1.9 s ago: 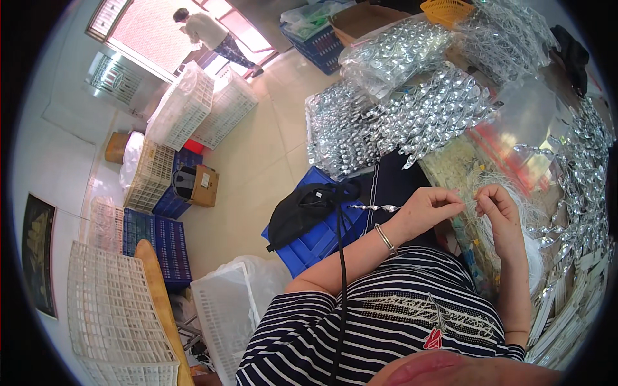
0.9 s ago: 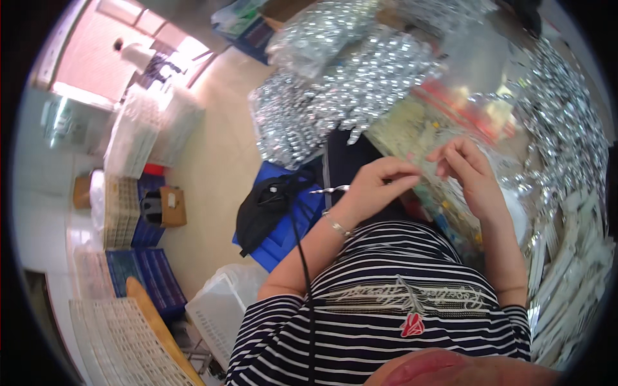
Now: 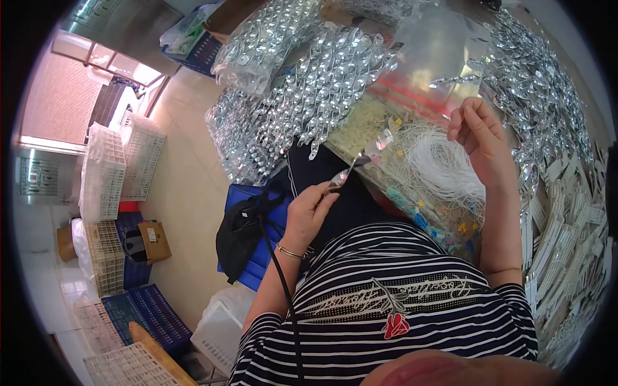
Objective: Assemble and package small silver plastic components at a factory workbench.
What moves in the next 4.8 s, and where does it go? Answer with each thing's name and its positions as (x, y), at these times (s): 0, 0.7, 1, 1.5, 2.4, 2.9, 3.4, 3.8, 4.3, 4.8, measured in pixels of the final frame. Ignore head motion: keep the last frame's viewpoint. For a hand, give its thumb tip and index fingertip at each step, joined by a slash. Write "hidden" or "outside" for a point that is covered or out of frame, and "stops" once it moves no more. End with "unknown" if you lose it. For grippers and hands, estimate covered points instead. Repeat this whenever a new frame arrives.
silver spiral strip: (348, 172) (297, 57) hidden hidden hidden hidden hidden hidden hidden hidden
silver spiral strip: (458, 80) (458, 80) (458, 80) (433, 101) (362, 161) (335, 151) (354, 172) (319, 162) (342, 154) (364, 152)
thin white string: hidden hidden hidden hidden hidden hidden hidden (403, 104) (388, 136) (387, 152)
left hand: (334, 197)/(333, 184) (294, 81)/(291, 62) (297, 85)/(296, 65) (325, 142)/(326, 128) (375, 117)/(386, 118) (343, 149)/(344, 125) (363, 179)/(367, 164) (332, 162)/(335, 151) (357, 158)/(356, 140) (383, 164)/(380, 157)
right hand: (471, 108)/(462, 109) (480, 114)/(473, 113) (465, 96)/(460, 89) (460, 83)/(457, 79) (355, 229)/(349, 224) (399, 127)/(396, 120) (409, 115)/(412, 112) (408, 94)/(409, 94) (397, 125)/(393, 108) (393, 151)/(391, 130)

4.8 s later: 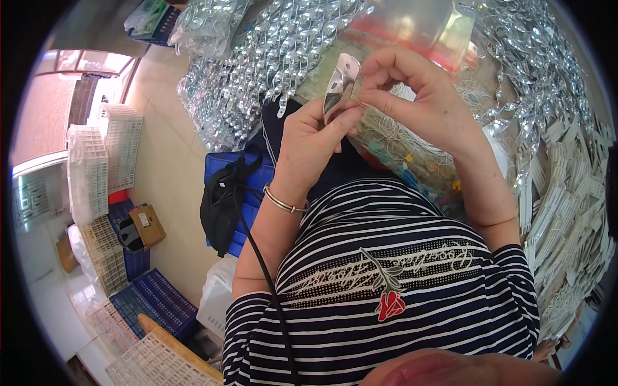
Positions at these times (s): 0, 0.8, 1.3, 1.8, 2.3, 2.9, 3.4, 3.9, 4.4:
silver spiral strip: (333, 100) (310, 94) (299, 100) (274, 95) (320, 92) (335, 96) (348, 105) (352, 110) (348, 119)
thin white string: (359, 98) (339, 114) (343, 117) (343, 117) (354, 107) (357, 111) (357, 100) (356, 100) (357, 106)
left hand: (358, 113)/(355, 105) (336, 104)/(336, 103) (324, 102)/(324, 103) (301, 98)/(304, 97) (316, 107)/(333, 110) (339, 119)/(334, 86) (349, 124)/(351, 95) (355, 132)/(356, 97) (357, 136)/(357, 102)
right hand: (367, 96)/(363, 72) (352, 114)/(345, 95) (355, 119)/(354, 118) (357, 117)/(356, 118) (369, 102)/(367, 107) (371, 107)/(367, 110) stops

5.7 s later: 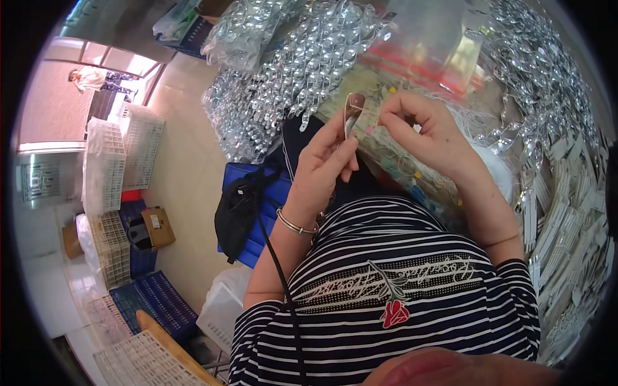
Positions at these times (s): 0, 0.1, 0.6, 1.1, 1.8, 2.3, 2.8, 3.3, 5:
silver spiral strip: (349, 125) (349, 124) (347, 124) (359, 137) (364, 142) (367, 145) (301, 193) (327, 154) (322, 173)
thin white string: (367, 111) (370, 107) (369, 107) (371, 114) (365, 121) (375, 126) (365, 140) (353, 136) (386, 116)
left hand: (356, 141)/(351, 108) (354, 138)/(351, 108) (353, 141)/(350, 110) (366, 156)/(358, 114) (365, 162)/(368, 127) (363, 168)/(373, 132) (373, 156)/(376, 145) (333, 140)/(337, 134) (369, 139)/(373, 136)
right hand: (388, 122)/(386, 126) (390, 118)/(389, 122) (389, 118)/(390, 121) (380, 120)/(383, 122) (376, 123)/(377, 116) (383, 121)/(383, 121) (370, 140)/(372, 142) (375, 130)/(373, 125) (405, 93)/(396, 90)

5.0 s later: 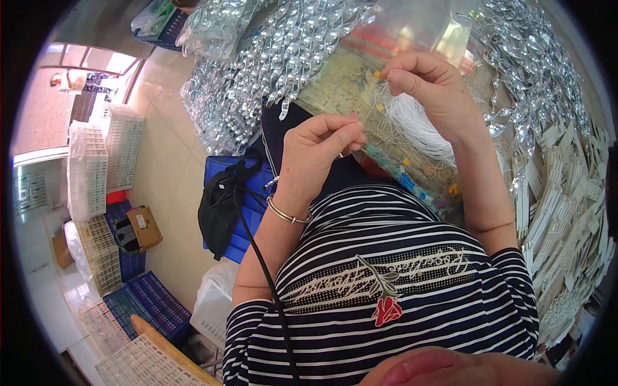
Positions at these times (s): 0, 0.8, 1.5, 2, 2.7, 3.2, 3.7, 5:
silver spiral strip: (304, 166) (304, 167) (301, 170) (298, 172) (295, 175) (277, 176) (281, 177) (296, 169)
thin white string: (373, 102) (360, 120) (364, 113) (361, 108) (356, 118) (360, 112) (364, 103) (353, 119)
left hand: (354, 128)/(358, 124) (363, 134)/(363, 132) (359, 127)/(366, 119) (347, 123)/(351, 119) (345, 127)/(349, 123) (342, 125)/(346, 120) (343, 120)/(345, 114) (344, 128)/(345, 126)
right hand: (393, 78)/(383, 74) (371, 116)/(365, 113) (372, 107)/(368, 107) (375, 91)/(364, 98) (367, 115)/(358, 112) (379, 99)/(381, 98) (387, 95)/(381, 106) (361, 118)/(362, 115)

